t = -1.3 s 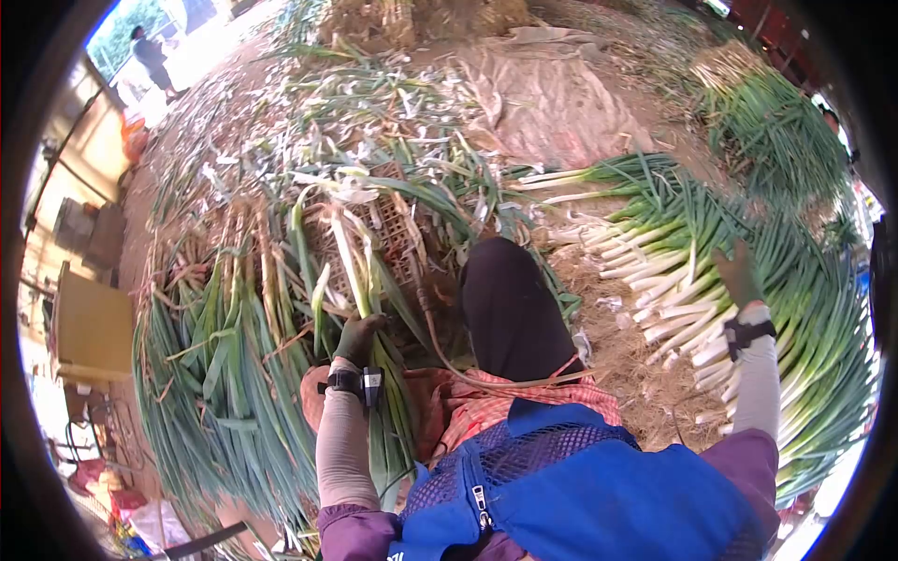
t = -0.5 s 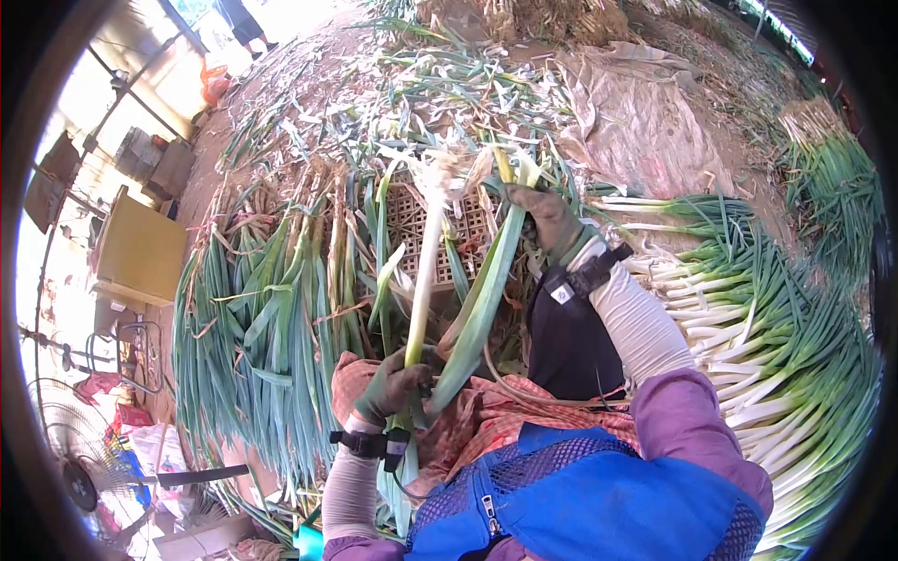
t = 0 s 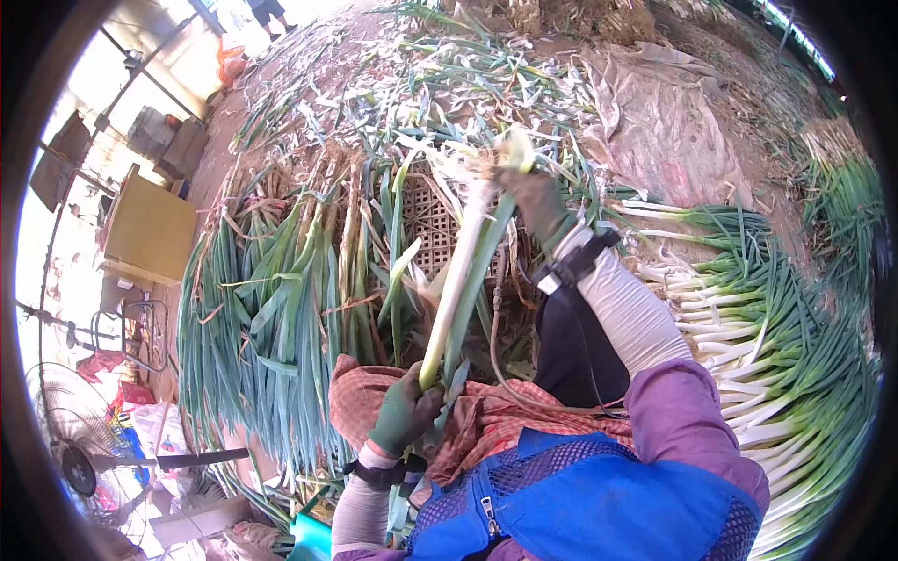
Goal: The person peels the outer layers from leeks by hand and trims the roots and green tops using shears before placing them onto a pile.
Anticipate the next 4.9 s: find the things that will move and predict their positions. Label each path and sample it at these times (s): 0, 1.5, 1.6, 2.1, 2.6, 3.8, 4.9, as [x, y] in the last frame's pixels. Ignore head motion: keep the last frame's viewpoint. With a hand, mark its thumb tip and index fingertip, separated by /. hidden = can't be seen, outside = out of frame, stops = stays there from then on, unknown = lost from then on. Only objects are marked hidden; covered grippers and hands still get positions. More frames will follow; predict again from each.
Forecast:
leek: [428, 376] [336, 399] [332, 403] [334, 396] [354, 358] [363, 368] [343, 394]
handful of leek leaf scraps: hidden hidden [617, 336] [599, 294] [561, 175] hidden hidden
bunch of leek peels: hidden [465, 166] [465, 166] [465, 166] [465, 166] [455, 167] [407, 88]
left hand: [440, 388]/[438, 371] [354, 400]/[351, 389] [351, 402]/[346, 392] [350, 394]/[346, 389] [370, 357]/[364, 354] [375, 371]/[367, 368] [353, 389]/[348, 388]
right hand: [505, 184]/[498, 175] [653, 248]/[662, 247] [632, 296]/[641, 298] [586, 314]/[609, 314] [547, 191]/[571, 187] [463, 167]/[472, 148] [429, 125]/[434, 116]

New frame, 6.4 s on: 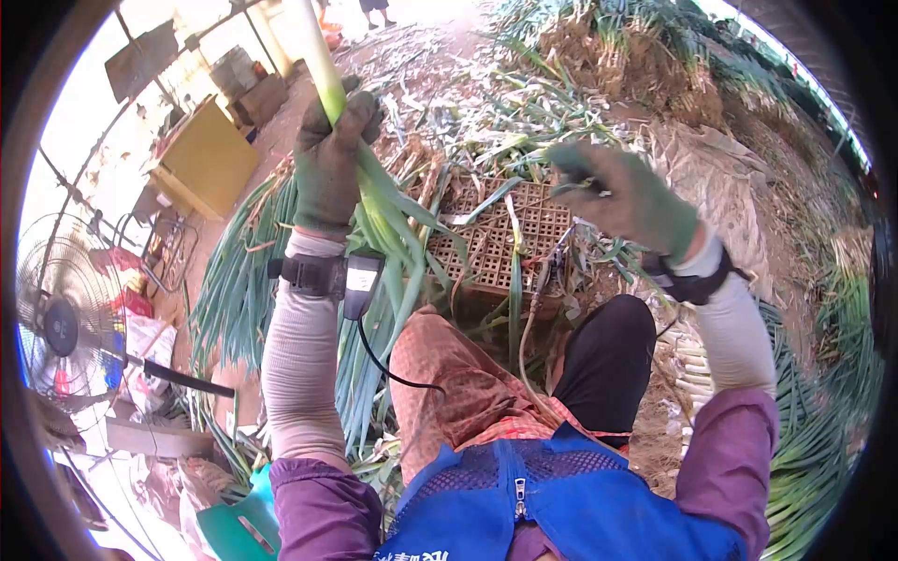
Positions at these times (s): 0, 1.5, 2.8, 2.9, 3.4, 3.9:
leek: [338, 119] outside hidden hidden hidden hidden
air gun with hose: [557, 254] hidden [502, 282] [496, 278] [498, 268] [489, 279]
leek: hidden hidden [408, 258] [409, 265] [436, 253] [461, 240]
left hand: [361, 111]/[357, 88] [535, 332]/[541, 333] [431, 292]/[417, 286] [409, 291]/[396, 285] [438, 275]/[424, 271] [451, 268]/[453, 278]
right hand: [567, 196]/[559, 162] outside [494, 292]/[511, 281] [492, 298]/[510, 281] [484, 276]/[496, 270] [482, 297]/[495, 278]

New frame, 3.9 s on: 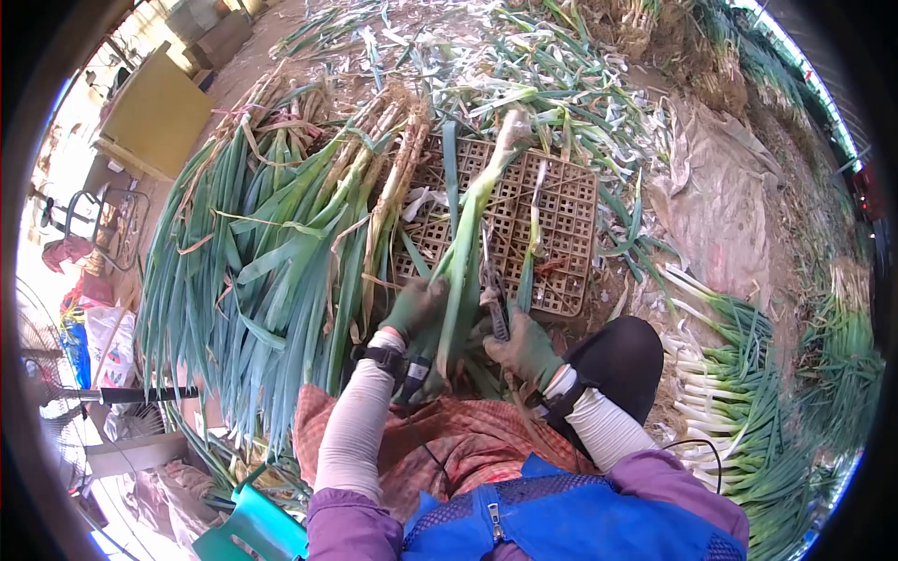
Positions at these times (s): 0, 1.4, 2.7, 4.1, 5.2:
air gun with hose: [495, 302] [513, 239] [507, 273] [499, 275] [495, 241]
leek: [460, 245] [516, 294] [504, 266] stops
leek: [372, 245] [372, 245] [364, 253] [436, 215] [460, 250]
left hand: [445, 284]/[445, 290] [497, 344]/[504, 350] [353, 295]/[333, 281] [468, 198]/[449, 186] [439, 283]/[422, 294]
right hand: [490, 340]/[505, 305] [520, 275]/[534, 245] [508, 309]/[522, 281] [500, 311]/[520, 279] [487, 267]/[508, 246]

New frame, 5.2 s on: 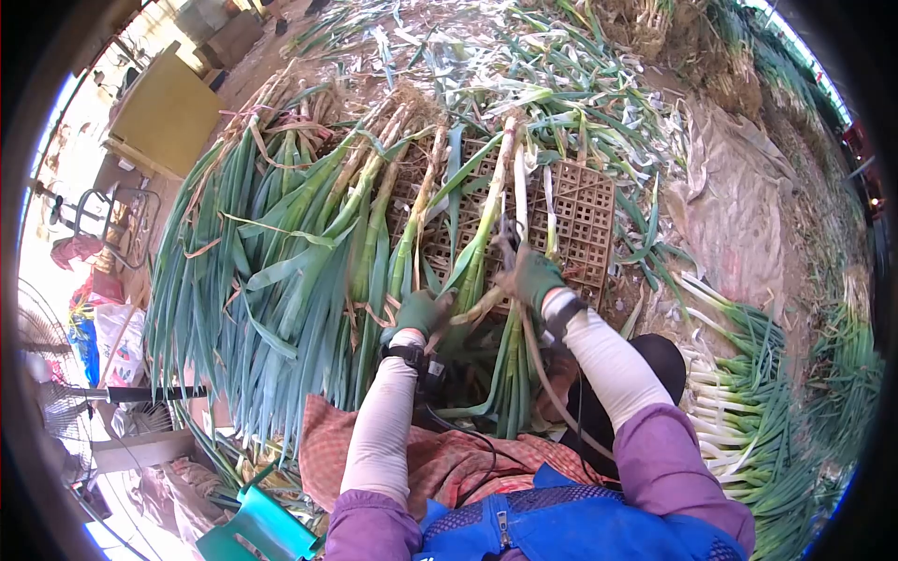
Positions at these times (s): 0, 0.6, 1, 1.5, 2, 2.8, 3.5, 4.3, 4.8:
air gun with hose: [509, 250] [499, 326] [514, 212] [514, 209] [522, 203] [506, 280] [497, 311] [494, 245] [496, 235]
leek: [473, 259] [461, 275] [466, 262] [485, 263] [517, 275] [494, 282] stops
leek: [400, 257] [400, 257] [400, 257] [400, 257] [400, 257] [462, 267] stops
left hand: [451, 292]/[434, 302] [435, 277]/[429, 292] [437, 278]/[426, 295] [472, 299]/[455, 312] [504, 327]/[491, 335] [459, 299]/[443, 289] [456, 280]/[445, 285] [465, 307]/[456, 307] [467, 308]/[459, 317]
right hand: [501, 277]/[523, 255] [502, 366]/[517, 324] [510, 250]/[534, 221] [516, 238]/[535, 214] [524, 237]/[540, 209] [508, 314]/[527, 286] [499, 349]/[512, 320] [493, 279]/[513, 251] [499, 269]/[518, 245]

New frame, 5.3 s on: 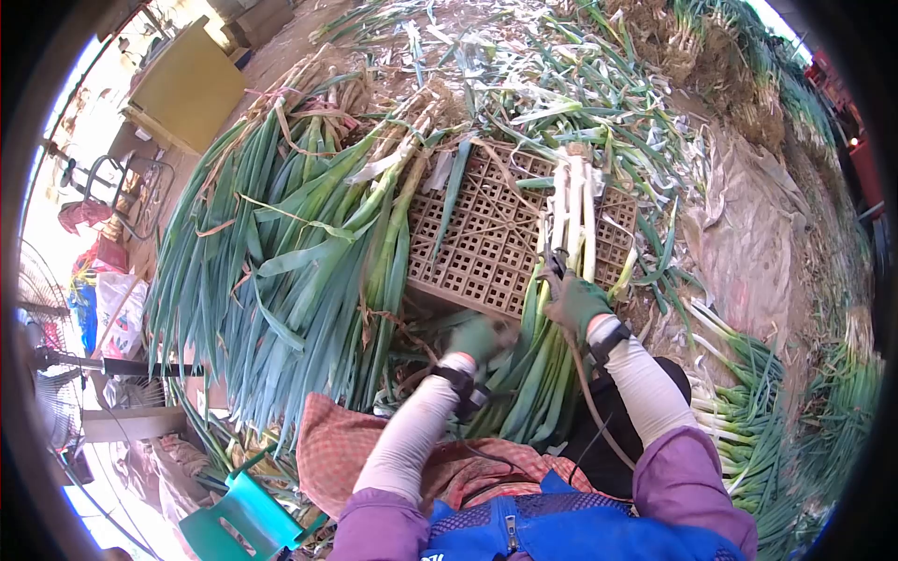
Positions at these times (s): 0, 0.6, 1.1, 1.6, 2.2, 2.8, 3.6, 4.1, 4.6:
air gun with hose: [554, 272] [541, 285] [553, 308] [531, 343] [515, 244] [510, 336] [503, 220] [548, 277] [525, 304]
leek: [393, 231] [388, 230] [508, 282] [481, 292] [484, 294] [480, 288] [493, 280] [492, 292] [492, 292]
left hand: [506, 337]/[496, 326] [383, 249]/[373, 241] [490, 300]/[489, 293] [470, 309]/[467, 307] [476, 318]/[470, 316] [476, 305]/[476, 305] [484, 317]/[485, 319] [400, 265]/[380, 245] [401, 254]/[385, 228]
right hand: [550, 307]/[572, 280] [537, 319]/[562, 291] [543, 344]/[558, 325] [521, 392]/[528, 351] [511, 277]/[527, 259] [510, 375]/[528, 340] [516, 258]/[510, 226] [547, 316]/[547, 280] [530, 344]/[550, 308]

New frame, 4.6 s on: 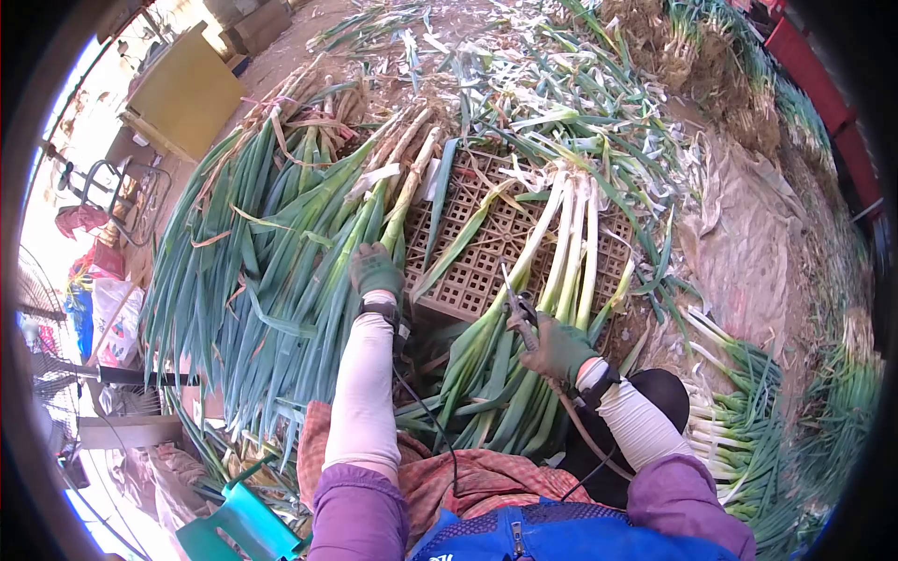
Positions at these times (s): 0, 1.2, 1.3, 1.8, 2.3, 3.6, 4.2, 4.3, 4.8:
air gun with hose: [522, 317] [465, 351] [467, 339] [483, 239] [473, 346] [508, 217] [513, 265] [518, 272] [494, 307]
leek: [389, 238] [446, 282] [453, 271] [444, 272] [433, 287] [444, 275] [407, 303] stops
leek: [366, 217] [366, 217] [366, 217] [366, 217] [366, 217] [366, 217] [366, 217] [366, 217] [423, 246]
left hand: [397, 267]/[381, 240] [434, 324]/[431, 317] [438, 312]/[435, 307] [437, 295]/[427, 305] [431, 293]/[431, 294] [440, 294]/[442, 317] [451, 294]/[432, 284] [404, 271]/[379, 249] [425, 309]/[407, 289]
right hand: [527, 358]/[547, 320] [472, 393]/[484, 359] [471, 378]/[481, 345] [481, 273]/[507, 248] [474, 386]/[480, 355] [502, 246]/[525, 232] [508, 299]/[534, 274] [512, 307]/[538, 284] [489, 345]/[515, 316]

